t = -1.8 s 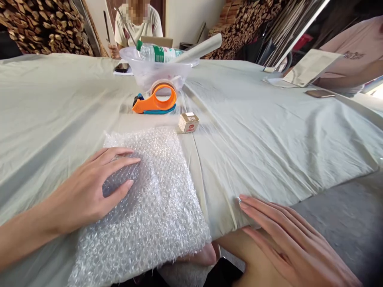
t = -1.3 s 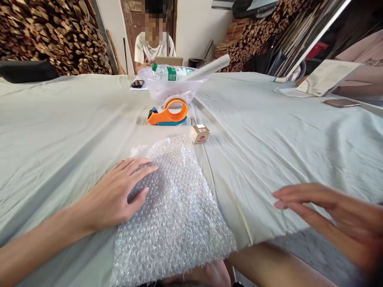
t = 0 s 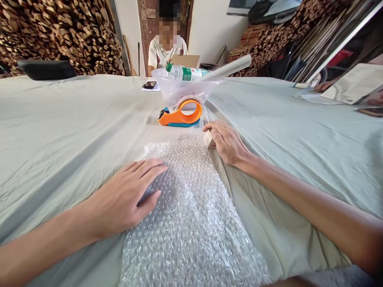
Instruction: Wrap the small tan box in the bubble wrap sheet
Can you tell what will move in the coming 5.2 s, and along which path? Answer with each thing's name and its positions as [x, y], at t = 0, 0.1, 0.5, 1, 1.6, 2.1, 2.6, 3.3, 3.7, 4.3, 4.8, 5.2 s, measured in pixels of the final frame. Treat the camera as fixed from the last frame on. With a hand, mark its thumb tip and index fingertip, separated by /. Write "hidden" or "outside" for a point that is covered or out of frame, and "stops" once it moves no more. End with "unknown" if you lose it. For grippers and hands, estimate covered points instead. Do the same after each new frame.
small tan box: [210, 139] [213, 136] [187, 169] [183, 172] [179, 167] [178, 172] stops
bubble wrap sheet: [189, 215] [189, 215] [189, 215] [189, 215] [189, 215] [189, 215] [189, 215] [183, 215] [184, 216] [194, 203] [197, 203] [185, 217]
strip of clear tape: hidden hidden hidden hidden hidden [214, 149] [222, 143] [233, 135] [248, 156] [259, 164] [239, 152] [222, 142]
left hand: [158, 189]/[168, 170] [157, 188]/[168, 170] [157, 187]/[165, 164] [151, 183]/[165, 162] [149, 182]/[163, 158] [139, 160]/[154, 150] [142, 169]/[149, 158] [147, 167]/[152, 151] [156, 174]/[158, 165] [159, 173]/[161, 168] [157, 172]/[160, 169] [160, 167]/[161, 163]
right hand: [208, 129]/[203, 135] [217, 121]/[209, 131] [191, 148]/[176, 158] [192, 146]/[169, 150] [198, 149]/[176, 160] [201, 145]/[178, 154] [199, 145]/[175, 154] [218, 133]/[199, 140] [231, 156]/[218, 160] [241, 158]/[219, 168] [222, 145]/[199, 148] [207, 133]/[187, 150]

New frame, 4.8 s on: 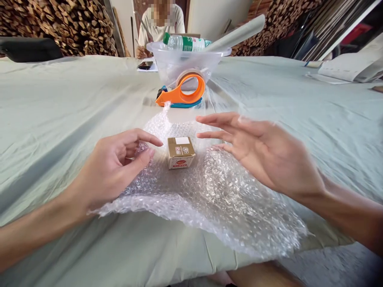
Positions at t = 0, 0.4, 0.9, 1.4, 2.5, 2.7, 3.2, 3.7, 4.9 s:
small tan box: [181, 152] [181, 152] [181, 152] [181, 152] [187, 150] [189, 152] [188, 156] [189, 158] hidden
bubble wrap sheet: [200, 185] [187, 197] [186, 197] [190, 197] [207, 194] [210, 194] [211, 197] [194, 201] [187, 190]
strip of clear tape: [254, 121] [235, 104] [246, 150] [248, 149] [227, 129] [233, 129] [233, 120] [244, 129] [278, 165]
left hand: [157, 150]/[160, 148] [160, 143]/[161, 140] [162, 137]/[168, 126] [166, 161]/[189, 151] [191, 148]/[183, 123] [194, 144]/[186, 122] [186, 146]/[191, 136] [186, 146]/[199, 140] [190, 170]/[193, 159]
right hand: [233, 115]/[204, 121] [216, 94]/[191, 118] [222, 131]/[192, 136] [224, 128]/[197, 129] [205, 122]/[188, 137] [205, 124]/[192, 134] [217, 116]/[197, 131] [221, 118]/[197, 133] [240, 150]/[208, 136]

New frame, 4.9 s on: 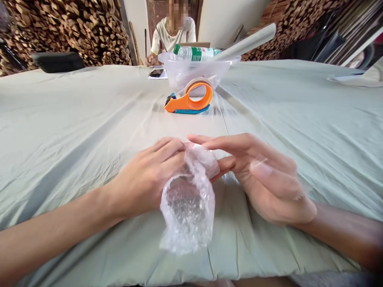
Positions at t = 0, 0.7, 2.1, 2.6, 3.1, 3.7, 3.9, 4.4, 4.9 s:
bubble wrap sheet: [190, 195] [186, 163] [181, 156] [183, 165] [185, 166] [187, 166] [188, 167] [191, 169] [201, 174]
strip of clear tape: [275, 177] hidden hidden [289, 220] [288, 183] [278, 210] [262, 185] [252, 136] [228, 130]
left hand: [194, 176]/[197, 165] [192, 164]/[190, 164] [190, 152]/[163, 140] [179, 158]/[186, 150] [190, 181]/[188, 151] [190, 181]/[197, 140] [193, 179]/[194, 150] [189, 183]/[189, 155] [186, 192]/[205, 173]

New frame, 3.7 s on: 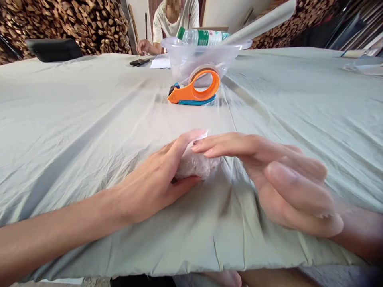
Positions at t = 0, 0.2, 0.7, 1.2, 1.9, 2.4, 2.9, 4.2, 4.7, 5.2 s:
bubble wrap sheet: [196, 158] [196, 159] [197, 162] [210, 166] [198, 163] [198, 152] [200, 154] [212, 153] [213, 156] [209, 156]
strip of clear tape: [311, 206] [287, 178] [276, 123] [239, 120] [222, 138] [208, 120] [209, 127] [210, 138] hidden hidden
left hand: [196, 174]/[205, 131] [199, 171]/[201, 142] [195, 176]/[196, 147] [194, 185]/[214, 165] [178, 162]/[204, 166] [186, 157]/[189, 164] [193, 155]/[200, 156] [193, 141]/[199, 147] [191, 140]/[202, 147] [189, 143]/[188, 157]
right hand: [261, 168]/[207, 160] [245, 155]/[205, 150] [253, 136]/[230, 129] [228, 123]/[232, 111] [220, 137]/[224, 135] [213, 119]/[211, 117] [219, 120]/[214, 121] [223, 134]/[221, 136] [226, 130]/[225, 134] [225, 133]/[224, 143]

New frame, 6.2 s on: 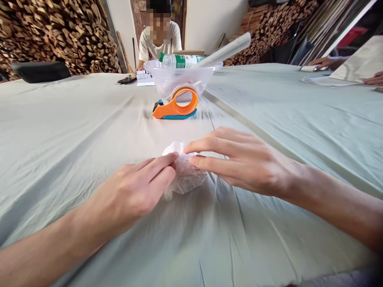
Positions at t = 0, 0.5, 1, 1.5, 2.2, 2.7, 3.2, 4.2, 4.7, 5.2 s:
bubble wrap sheet: [186, 170] [189, 170] [186, 171] [187, 173] [187, 171] [184, 171] [185, 168] [170, 172] [163, 172] [161, 170]
left hand: [168, 173]/[170, 177] [171, 172]/[188, 159] [186, 191]/[183, 172] [181, 188]/[183, 170] [169, 179]/[175, 173] [162, 180]/[172, 184] [180, 195]/[173, 136] [162, 186]/[183, 153] [170, 172]/[174, 158] [140, 143]/[144, 147]
right hand: [207, 155]/[200, 168] [208, 155]/[198, 164] [207, 171]/[200, 171] [197, 180]/[201, 171] [194, 179]/[203, 173] [195, 179]/[193, 163] [193, 179]/[183, 147] [192, 158]/[187, 166] [181, 173]/[177, 158] [178, 171]/[180, 170]

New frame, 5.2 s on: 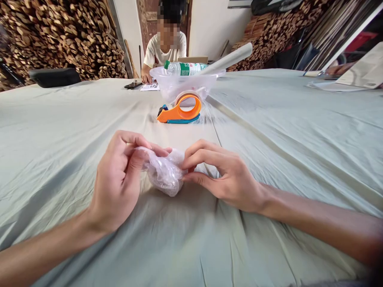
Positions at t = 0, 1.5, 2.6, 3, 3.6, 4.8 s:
bubble wrap sheet: [165, 171] [167, 176] [169, 175] [170, 174] [175, 172] [176, 175]
left hand: [147, 146]/[150, 150] [157, 161]/[176, 163] [161, 178]/[180, 160] [164, 181]/[177, 160] [172, 178]/[163, 178] [169, 176]/[177, 165]
right hand: [181, 173]/[183, 172] [189, 162]/[186, 175] [192, 168]/[190, 177] [198, 165]/[197, 164] [188, 175]/[192, 181] [198, 172]/[191, 176]

